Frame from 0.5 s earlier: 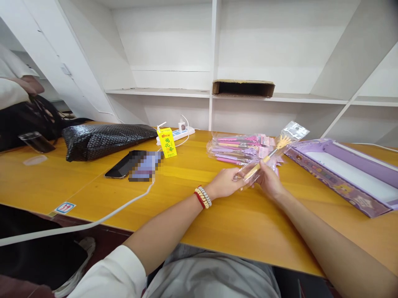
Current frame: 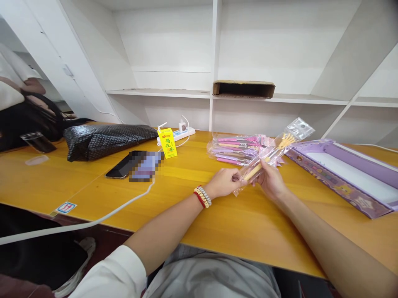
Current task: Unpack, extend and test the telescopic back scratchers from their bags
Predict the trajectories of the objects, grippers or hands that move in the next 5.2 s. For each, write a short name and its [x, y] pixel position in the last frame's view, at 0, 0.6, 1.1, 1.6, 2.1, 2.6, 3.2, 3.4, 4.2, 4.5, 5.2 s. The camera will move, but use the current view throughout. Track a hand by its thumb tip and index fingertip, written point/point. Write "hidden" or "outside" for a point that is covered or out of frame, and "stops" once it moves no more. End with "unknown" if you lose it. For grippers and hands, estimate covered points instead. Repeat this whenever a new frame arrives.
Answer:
yellow back scratcher in clear bag: [270, 157] [268, 158] [265, 161] [263, 164] [263, 163] [262, 163] [262, 162] [264, 161] [243, 172] [243, 172] [235, 155]
left hand: [247, 182]/[241, 182] [241, 180]/[243, 176] [242, 186]/[244, 175] [246, 193]/[248, 175] [244, 189]/[245, 172] [246, 185]/[248, 183] [248, 195]/[243, 194] [248, 193]/[244, 191] [217, 191]/[214, 190] [217, 190]/[214, 189] [240, 176]/[236, 178]
right hand: [260, 160]/[252, 167] [258, 161]/[252, 166] [259, 161]/[255, 165] [254, 166]/[251, 167] [253, 169]/[249, 170] [252, 171]/[250, 174] [249, 174]/[248, 173] [255, 164]/[251, 166] [270, 155]/[270, 156] [293, 149]/[272, 151] [239, 186]/[232, 171]

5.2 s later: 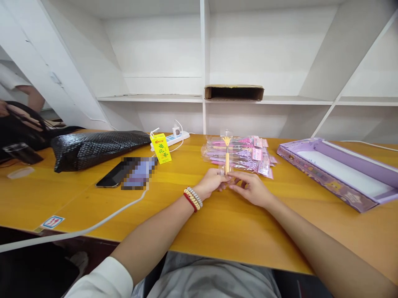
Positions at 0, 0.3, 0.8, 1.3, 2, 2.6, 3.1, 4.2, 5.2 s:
yellow back scratcher in clear bag: [227, 157] [224, 160] [223, 161] [222, 163] [220, 161] [222, 164] [224, 165] [227, 155] [225, 153]
left hand: [233, 178]/[230, 180] [234, 174]/[230, 179] [231, 172]/[232, 177] [230, 170]/[226, 164] [235, 173]/[233, 173] [235, 175]/[227, 178] [236, 182]/[226, 174] [237, 179]/[236, 174] [231, 168]/[231, 171]
right hand: [232, 189]/[225, 174] [235, 182]/[228, 179] [233, 183]/[231, 184] [234, 180]/[235, 182] [238, 174]/[239, 176] [236, 177]/[238, 179] [235, 179]/[236, 181] [235, 179]/[236, 182] [238, 173]/[241, 180]

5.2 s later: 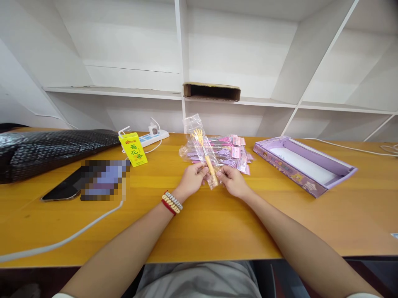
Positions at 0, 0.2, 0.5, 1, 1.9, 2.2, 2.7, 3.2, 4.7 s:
yellow back scratcher in clear bag: [205, 153] [205, 152] [206, 152] [210, 153] [208, 152] [213, 151] [210, 152] [211, 153] [212, 156]
left hand: [211, 168]/[211, 171] [216, 174]/[214, 169] [219, 180]/[214, 168] [218, 181]/[215, 170] [221, 179]/[215, 169] [219, 178]/[218, 175] [218, 178]/[215, 176] [218, 180]/[218, 183] [218, 179]/[215, 184]
right hand: [217, 173]/[221, 179] [219, 173]/[222, 178] [218, 174]/[221, 180] [216, 176]/[216, 184] [215, 177]/[218, 186] [216, 176]/[219, 185] [216, 176]/[217, 186] [216, 178]/[214, 186] [214, 179]/[223, 188]

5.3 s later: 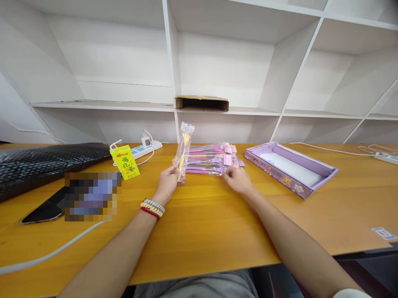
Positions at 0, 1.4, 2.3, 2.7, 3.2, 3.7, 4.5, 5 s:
yellow back scratcher in clear bag: [183, 153] [187, 155] [194, 157] [205, 165] [207, 175] [207, 178] [204, 171] [203, 172]
small pink label card: hidden hidden [241, 181] [234, 168] [234, 166] [238, 164] stops
left hand: [182, 170]/[182, 164] [184, 171]/[182, 164] [191, 172]/[191, 165] [193, 177]/[195, 174] [193, 183]/[193, 184] [193, 183]/[192, 184] [181, 170]/[179, 171] [180, 168]/[178, 170]

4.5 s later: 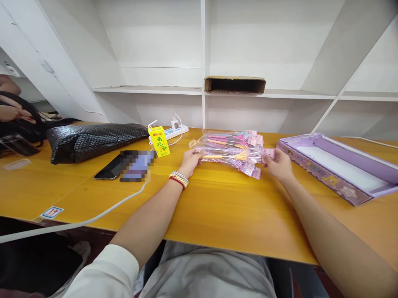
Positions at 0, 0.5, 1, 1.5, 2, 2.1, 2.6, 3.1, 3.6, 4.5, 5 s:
right hand: [263, 155]/[264, 155] [265, 153]/[264, 157] [262, 155]/[267, 157] [264, 152]/[266, 153] [265, 152]/[269, 153] [265, 152]/[271, 153] [264, 150]/[266, 152] [266, 152]/[271, 150] [268, 151]/[271, 151] [263, 154]/[265, 155] [264, 154]/[264, 154]

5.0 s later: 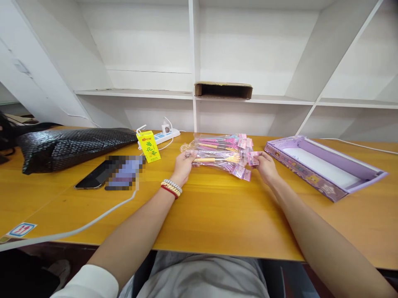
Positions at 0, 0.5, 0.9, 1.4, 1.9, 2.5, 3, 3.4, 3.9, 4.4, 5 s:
right hand: [253, 156]/[253, 157] [250, 160]/[251, 157] [252, 157]/[252, 155] [251, 157]/[253, 155] [251, 159]/[251, 149] [250, 158]/[253, 152] [248, 162]/[249, 159] [248, 161]/[244, 159] [248, 161]/[248, 159] [248, 159]/[246, 159] [246, 162]/[250, 162]

